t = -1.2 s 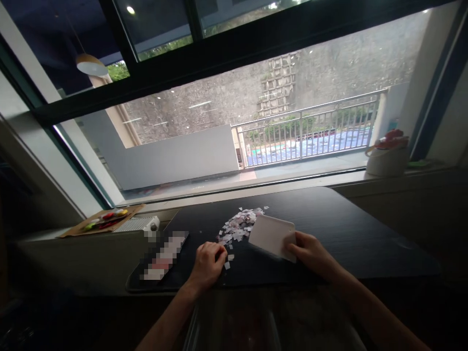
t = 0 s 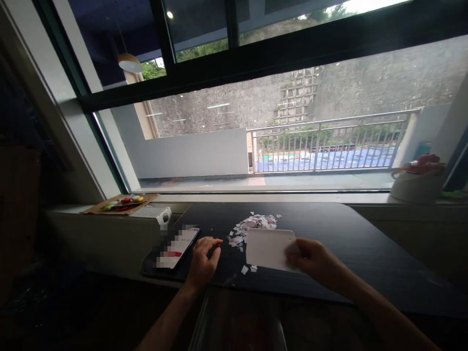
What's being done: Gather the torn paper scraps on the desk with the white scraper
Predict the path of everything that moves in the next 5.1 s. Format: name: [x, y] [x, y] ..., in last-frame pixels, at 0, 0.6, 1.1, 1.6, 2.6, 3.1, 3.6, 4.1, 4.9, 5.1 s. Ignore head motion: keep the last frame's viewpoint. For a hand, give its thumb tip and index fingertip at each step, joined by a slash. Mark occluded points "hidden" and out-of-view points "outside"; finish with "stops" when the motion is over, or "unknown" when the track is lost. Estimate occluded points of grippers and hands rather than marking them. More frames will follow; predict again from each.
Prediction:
white plastic scraper: [270, 250] [279, 253] [315, 253] [308, 263] [284, 252] [305, 250] [295, 259] [315, 269] [292, 239] [295, 236]
square white paper scrap: [244, 270] [244, 270] [244, 270] [244, 270] [244, 270] [244, 270] [282, 288] hidden hidden hidden
crumpled white paper scrap: [254, 268] [254, 268] [254, 268] [289, 287] hidden hidden hidden hidden hidden hidden
right hand: [287, 257]/[287, 260] [296, 260]/[295, 262] [333, 262]/[332, 262] [324, 268]/[322, 268] [301, 259]/[299, 257] [323, 257]/[317, 249] [316, 265]/[307, 256] [335, 271]/[326, 262] [306, 247]/[305, 244] [306, 246]/[305, 244]

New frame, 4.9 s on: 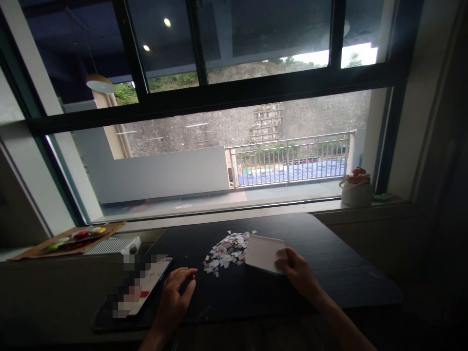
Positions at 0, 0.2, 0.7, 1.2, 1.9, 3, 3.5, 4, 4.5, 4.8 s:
white plastic scraper: [265, 253] [267, 250] [260, 268] [257, 278] [256, 276] [269, 251] [267, 253] [267, 254] [265, 258] [263, 259]
right hand: [277, 260]/[277, 257] [277, 259]/[277, 256] [276, 272]/[274, 269] [274, 278]/[264, 265] [272, 279]/[263, 265] [278, 259]/[276, 253] [279, 259]/[277, 252] [279, 261]/[276, 253] [279, 261]/[275, 254] [278, 263]/[273, 255]

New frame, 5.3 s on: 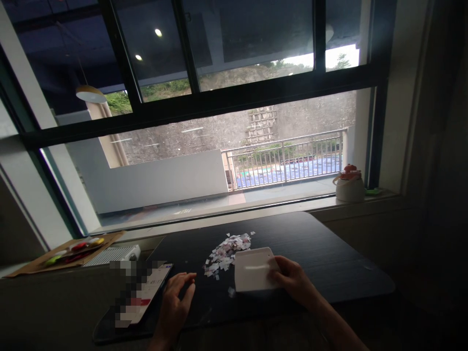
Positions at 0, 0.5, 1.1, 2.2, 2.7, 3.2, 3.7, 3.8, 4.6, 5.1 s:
white plastic scraper: [255, 270] [253, 272] [249, 276] [243, 287] [241, 290] [258, 259] [258, 261] [257, 263] [247, 292] [247, 285]
small torn paper scrap: [232, 292] [229, 293] [224, 307] [220, 321] hidden hidden hidden hidden hidden hidden
left hand: [193, 284]/[195, 277] [194, 284]/[195, 277] [193, 284]/[195, 277] [203, 307]/[209, 291] [201, 311]/[207, 291] [201, 313]/[207, 292] [202, 313]/[208, 292] [201, 313]/[208, 292] [202, 313]/[208, 292] [203, 315]/[210, 295]
right hand: [271, 271]/[265, 264] [269, 272]/[263, 265] [265, 276]/[258, 269] [261, 286]/[255, 281] [260, 289]/[254, 283] [269, 264]/[267, 264] [269, 271]/[268, 272] [269, 270]/[268, 271] [265, 294]/[264, 297] [266, 287]/[267, 289]

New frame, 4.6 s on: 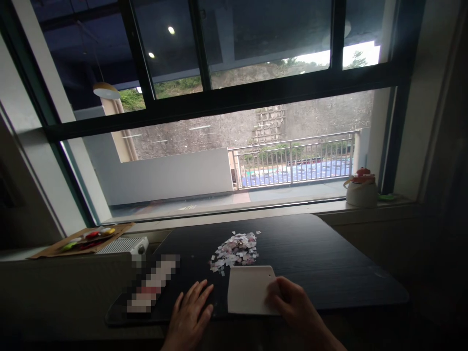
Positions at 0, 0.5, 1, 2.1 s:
left hand: [206, 306]/[212, 287] [208, 308]/[215, 290] [210, 323]/[215, 292] [208, 320]/[215, 292]
right hand: [270, 294]/[269, 296] [271, 286]/[272, 289] [269, 289]/[268, 291] [269, 287]/[267, 287]

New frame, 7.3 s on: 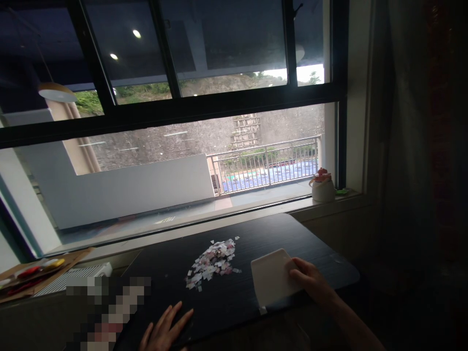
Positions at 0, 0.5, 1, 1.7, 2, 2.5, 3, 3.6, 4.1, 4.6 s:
white plastic scraper: [273, 278] [275, 270] [241, 274] [258, 288] [255, 271] [233, 278] [235, 287] [231, 301] [238, 301] [239, 303]
white paper scrap: [263, 310] [251, 319] [251, 319] [252, 321] hidden hidden hidden hidden hidden hidden
right hand: [291, 271]/[286, 272] [291, 267]/[286, 265] [257, 277]/[257, 279] [274, 288]/[272, 286] [267, 277]/[268, 276] [246, 281]/[249, 283] [250, 287]/[248, 288] [246, 303]/[243, 301] [253, 302]/[251, 302] [256, 307]/[254, 304]

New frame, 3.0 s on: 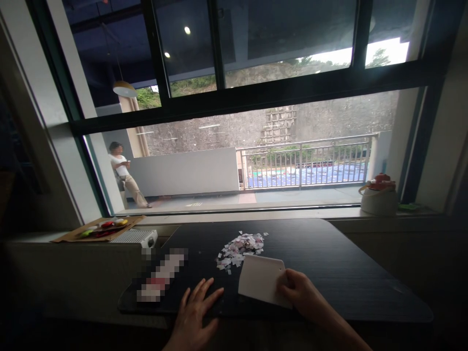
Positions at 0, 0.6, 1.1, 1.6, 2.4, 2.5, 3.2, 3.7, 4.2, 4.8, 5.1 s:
white plastic scraper: [263, 280] [259, 292] [267, 294] [268, 296] [279, 256] [276, 259] [271, 263] [270, 278] [266, 281] [264, 285] [262, 287]
pinkish torn paper scrap: hidden hidden hidden hidden hidden hidden [248, 280] [242, 299] [238, 304] [236, 310] [237, 314]
left hand: [208, 319]/[221, 290] [215, 318]/[221, 290] [218, 319]/[223, 290] [212, 322]/[223, 290] [209, 317]/[219, 290] stops
right hand: [279, 285]/[277, 285] [275, 298]/[272, 296] [283, 301]/[280, 299] [286, 306]/[283, 302] [291, 262]/[291, 264] [289, 265]/[289, 268] [283, 269]/[283, 271] [287, 281]/[284, 282] [280, 284]/[275, 281] [279, 289]/[274, 285] [276, 290]/[271, 287]

